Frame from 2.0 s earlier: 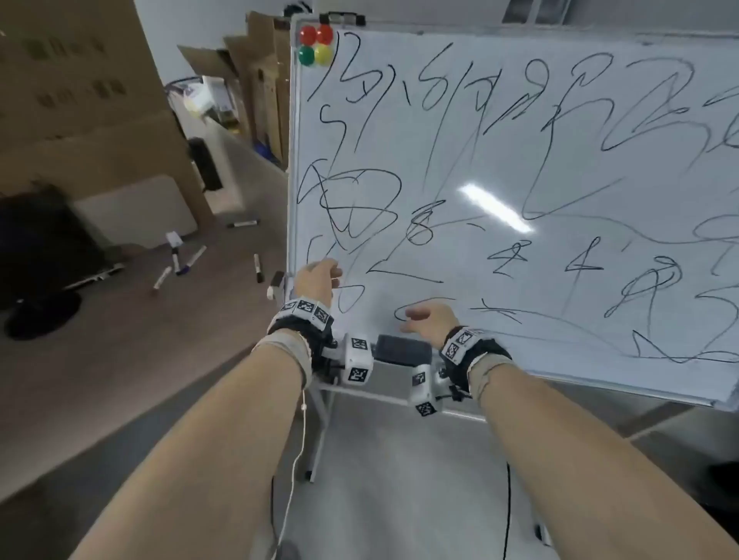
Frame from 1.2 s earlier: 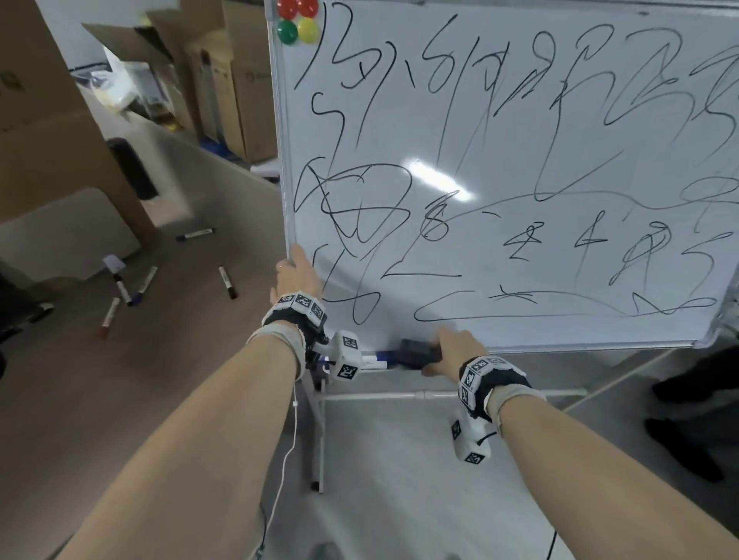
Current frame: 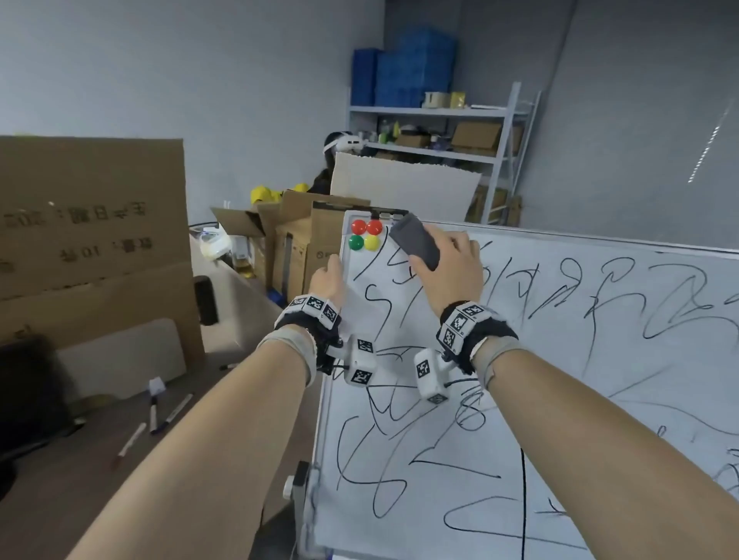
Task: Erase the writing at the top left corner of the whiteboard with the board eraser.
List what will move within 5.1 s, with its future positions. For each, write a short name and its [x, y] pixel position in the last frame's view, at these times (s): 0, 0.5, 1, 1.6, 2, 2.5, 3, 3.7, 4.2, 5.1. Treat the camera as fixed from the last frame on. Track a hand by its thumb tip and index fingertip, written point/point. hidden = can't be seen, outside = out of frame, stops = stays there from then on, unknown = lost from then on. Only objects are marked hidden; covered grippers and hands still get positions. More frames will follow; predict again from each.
dark grey board eraser: [416, 240] [408, 233] [401, 237] [396, 229] [394, 230] [394, 254] [400, 248] [403, 258] [400, 242] [370, 277]
yellow round magnet: [372, 242] [372, 242] [372, 242] [372, 242] [372, 242] [372, 242] [372, 242] [367, 257] [357, 257] [355, 257]
left hand: [336, 257]/[342, 278] [337, 259]/[344, 277] [335, 260]/[339, 273] [332, 261]/[337, 276] [330, 261]/[335, 276] [330, 263]/[336, 278] [331, 263]/[336, 278] [366, 252]/[354, 262] [352, 251]/[348, 273] [338, 269]/[345, 289]
right hand: [416, 256]/[429, 226] [407, 252]/[417, 219] [400, 256]/[412, 225] [395, 250]/[410, 220] [395, 251]/[408, 220] [393, 276]/[406, 247] [400, 268]/[412, 238] [402, 277]/[415, 250] [398, 260]/[410, 232] [371, 299]/[380, 268]

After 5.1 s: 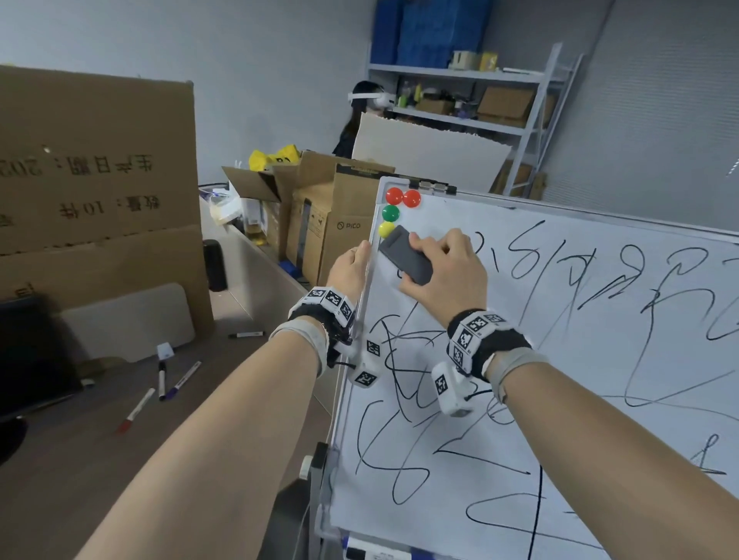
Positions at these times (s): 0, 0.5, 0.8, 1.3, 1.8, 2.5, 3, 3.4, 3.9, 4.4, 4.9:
dark grey board eraser: [406, 255] [394, 293] [430, 265] [403, 295] [401, 321] [363, 387] [376, 368] [381, 340] [366, 380] [371, 421] [399, 423]
left hand: [366, 243]/[372, 266] [364, 256]/[373, 280] [362, 288]/[359, 308] [345, 313]/[368, 348] [329, 353]/[353, 391] [313, 392]/[332, 419] [318, 391]/[337, 417] [319, 393]/[338, 417] [314, 392]/[340, 417] [313, 401]/[352, 429] [319, 403]/[346, 426]
right hand: [404, 279]/[416, 245] [401, 311]/[402, 275] [432, 285]/[445, 247] [403, 318]/[412, 279] [404, 343]/[412, 303] [374, 401]/[368, 363] [385, 386]/[386, 347] [386, 362]/[392, 323] [370, 404]/[375, 363] [377, 446]/[381, 405] [404, 451]/[411, 411]

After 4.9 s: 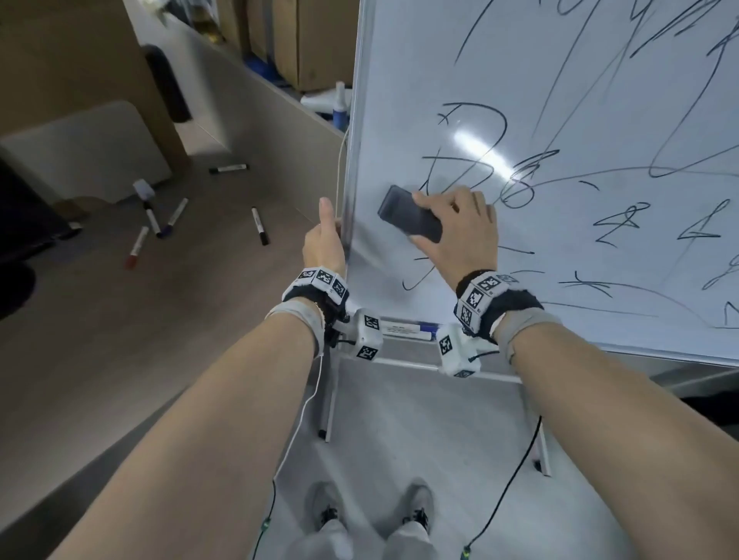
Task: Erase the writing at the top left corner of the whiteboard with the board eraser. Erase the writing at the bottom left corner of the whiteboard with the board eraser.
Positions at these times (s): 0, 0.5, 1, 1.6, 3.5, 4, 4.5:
dark grey board eraser: [410, 214] [443, 203] [470, 218] [508, 202] [496, 244] [520, 244] [578, 221]
left hand: [324, 198]/[355, 225] [345, 208]/[349, 238] [343, 209]/[346, 236] [344, 221]/[336, 233] unknown
right hand: [415, 239]/[423, 200] [445, 232]/[457, 193] [473, 243]/[483, 204] [510, 231]/[522, 189] [506, 264]/[517, 239] [526, 267]/[541, 240] [579, 247]/[597, 219]

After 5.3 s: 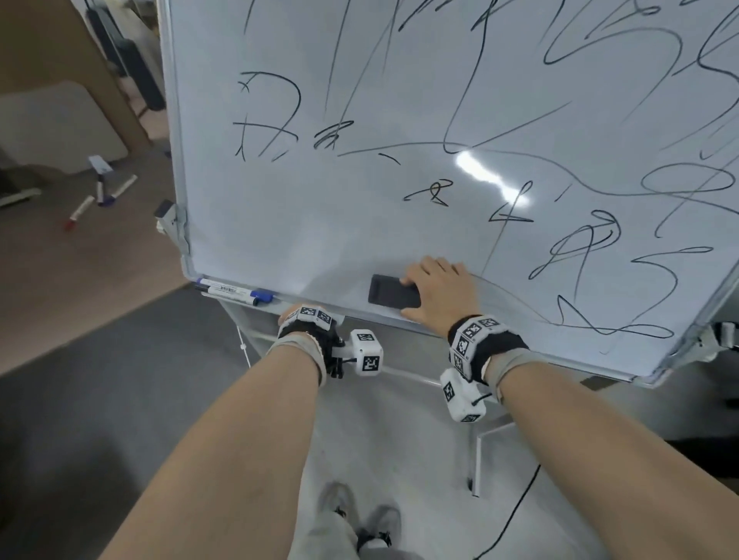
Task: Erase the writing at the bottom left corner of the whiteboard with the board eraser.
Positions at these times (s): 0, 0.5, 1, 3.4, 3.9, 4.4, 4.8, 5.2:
dark grey board eraser: [395, 292] [406, 229] [421, 238] [561, 185] [513, 242] [525, 261] [522, 320] [450, 322]
left hand: [332, 338]/[315, 334] [332, 330]/[319, 329] [348, 317]/[328, 318] unknown
right hand: [403, 315]/[410, 287] [410, 251]/[422, 223] [431, 263]/[442, 234] [561, 215]/[589, 178] [516, 269]/[533, 235] [532, 290]/[544, 257] [528, 346]/[534, 312] [459, 352]/[460, 320]

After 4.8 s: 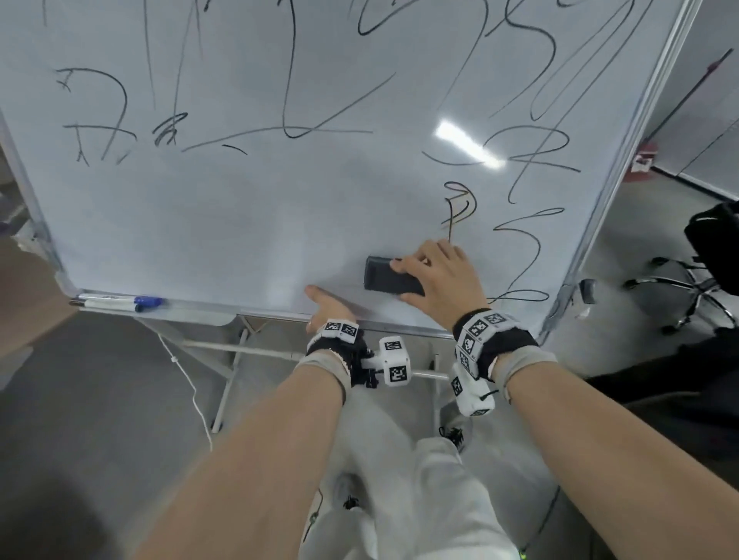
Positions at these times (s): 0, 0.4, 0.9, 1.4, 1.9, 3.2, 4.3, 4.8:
dark grey board eraser: [394, 276] [327, 289] [437, 239] [439, 233] [463, 209] [532, 181] [552, 265] [529, 267]
left hand: [308, 279]/[328, 321] [275, 289]/[307, 320] [331, 287]/[318, 304] [324, 237]/[290, 284] [355, 207]/[298, 251] [349, 205]/[298, 252] [340, 226]/[301, 251] [337, 229]/[305, 251]
right hand: [405, 300]/[402, 266] [342, 317]/[336, 285] [446, 262]/[456, 228] [445, 259]/[457, 225] [460, 235]/[486, 208] [515, 192]/[550, 195] [526, 275]/[562, 282] [504, 282]/[538, 286]

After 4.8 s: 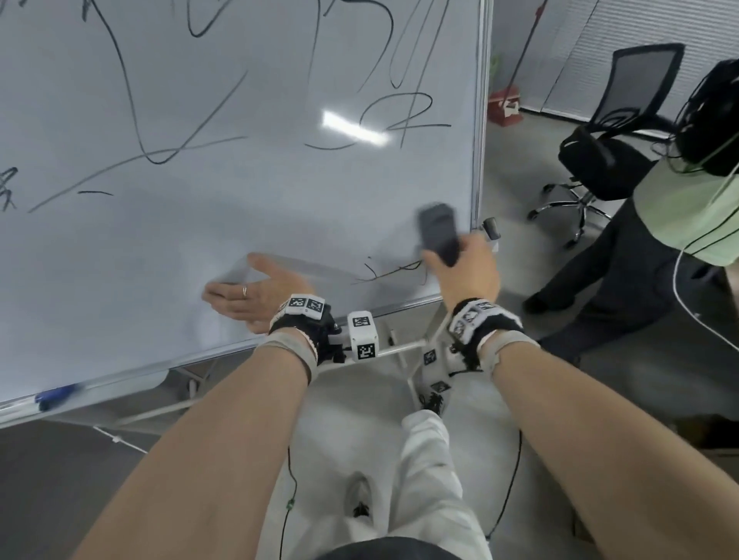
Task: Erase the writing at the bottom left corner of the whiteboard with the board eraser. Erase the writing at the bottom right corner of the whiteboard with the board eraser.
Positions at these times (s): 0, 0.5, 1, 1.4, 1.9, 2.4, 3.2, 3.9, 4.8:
dark grey board eraser: [439, 233] [450, 220] [459, 238] [352, 272] [432, 255] [378, 230] [368, 123] [447, 109] [292, 155]
left hand: [240, 253]/[215, 286] [252, 262]/[214, 289] [259, 260]/[219, 286] [252, 263]/[208, 292] [264, 257]/[215, 295] [274, 211]/[210, 237] [246, 173]/[165, 205] [245, 163]/[173, 195] [210, 177]/[140, 215]
right hand: [421, 254]/[452, 247] [431, 236]/[464, 232] [438, 250]/[471, 251] [343, 300]/[375, 283] [414, 274]/[449, 271] [380, 257]/[401, 233] [371, 151]/[391, 120] [427, 132]/[464, 121] [300, 181]/[312, 143]

